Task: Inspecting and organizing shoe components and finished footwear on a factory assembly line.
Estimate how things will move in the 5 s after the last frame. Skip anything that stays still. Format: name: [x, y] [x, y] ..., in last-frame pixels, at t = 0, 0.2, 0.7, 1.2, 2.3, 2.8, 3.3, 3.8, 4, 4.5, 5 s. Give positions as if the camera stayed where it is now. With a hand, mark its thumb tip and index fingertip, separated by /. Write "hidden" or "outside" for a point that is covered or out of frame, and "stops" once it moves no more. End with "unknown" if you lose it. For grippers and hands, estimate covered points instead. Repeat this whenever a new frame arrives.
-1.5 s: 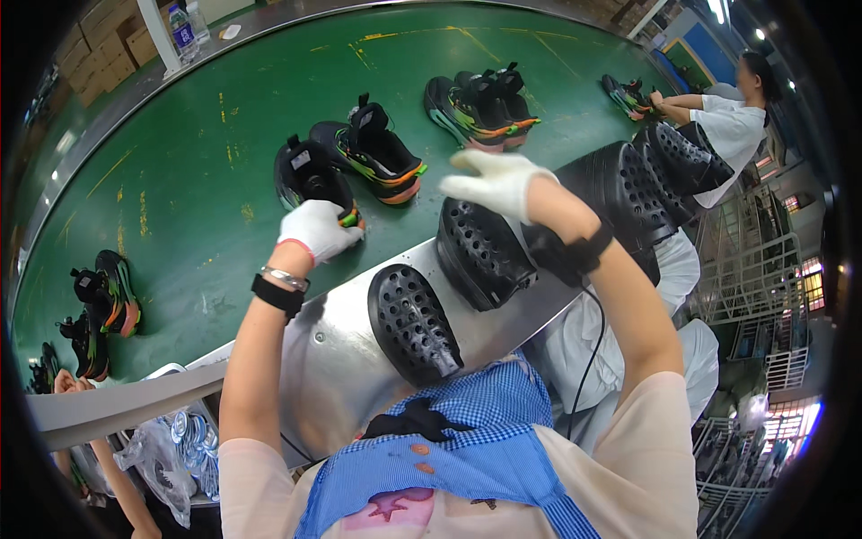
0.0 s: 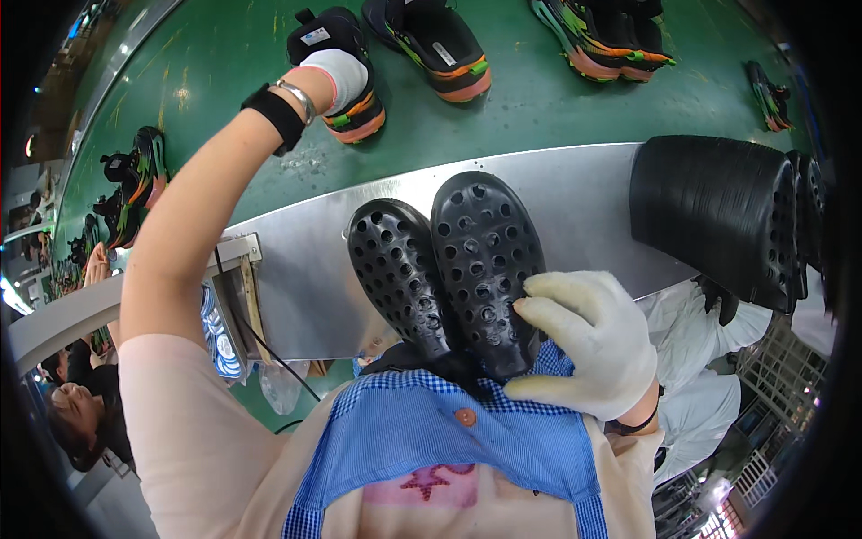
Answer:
black sneaker with orange and green sole: [337, 75] [336, 78] [308, 73] [223, 92] stops
black sneaker with orange and green sole: [431, 44] [431, 44] [431, 44] hidden [383, 29] [399, 33] [387, 44] [381, 42] [376, 39] [379, 43] [383, 48]
black perforated shoe insert: [486, 269] [488, 265] [507, 277] [375, 118] [464, 44] [422, 47] [407, 46] hidden hidden hidden hidden
left hand: [334, 91]/[335, 90] [332, 95]/[333, 93] [306, 83]/[304, 84] [193, 44]/outside [465, 91]/[449, 70] [444, 105]/[433, 91] [428, 104]/[421, 94] [429, 99]/[425, 91] [443, 101]/[425, 98] [434, 110]/[416, 105] [431, 113]/[408, 109]
right hand: [520, 380]/[525, 311] [518, 366]/[521, 304] [528, 374]/[544, 321] [476, 281]/[486, 124] [486, 41]/[528, 48] [432, 31]/[489, 37] [402, 46]/[428, 42] [407, 61]/[422, 51] [405, 65]/[409, 54] [400, 58]/[409, 47] [397, 46]/[424, 37]

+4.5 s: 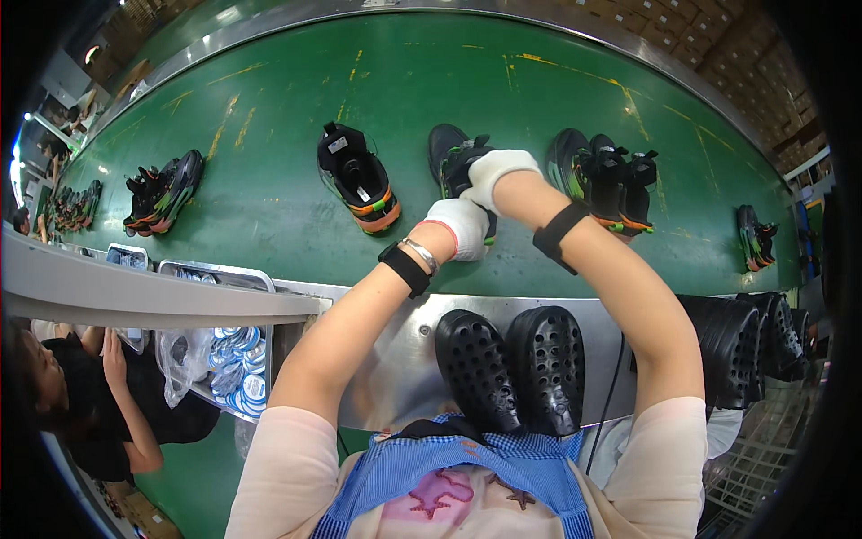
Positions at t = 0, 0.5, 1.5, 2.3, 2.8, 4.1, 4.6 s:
black sneaker with orange and green sole: [459, 175] [461, 181] [449, 174] [429, 169] [380, 172] stops
black perforated shoe insert: [477, 369] [477, 369] [477, 369] [477, 369] [510, 385] [605, 214] [611, 201]
left hand: [485, 247]/[469, 238] [482, 250]/[463, 240] [478, 243]/[470, 238] [443, 237]/[425, 216] [498, 291]/[480, 290] [567, 118]/[570, 141] [574, 234]/[571, 221]
right hand: [474, 196]/[480, 186] [476, 187]/[495, 182] [449, 192]/[468, 187] [597, 361]/[603, 338] [528, 425]/[537, 398] [593, 248]/[612, 240] [619, 212]/[626, 223]

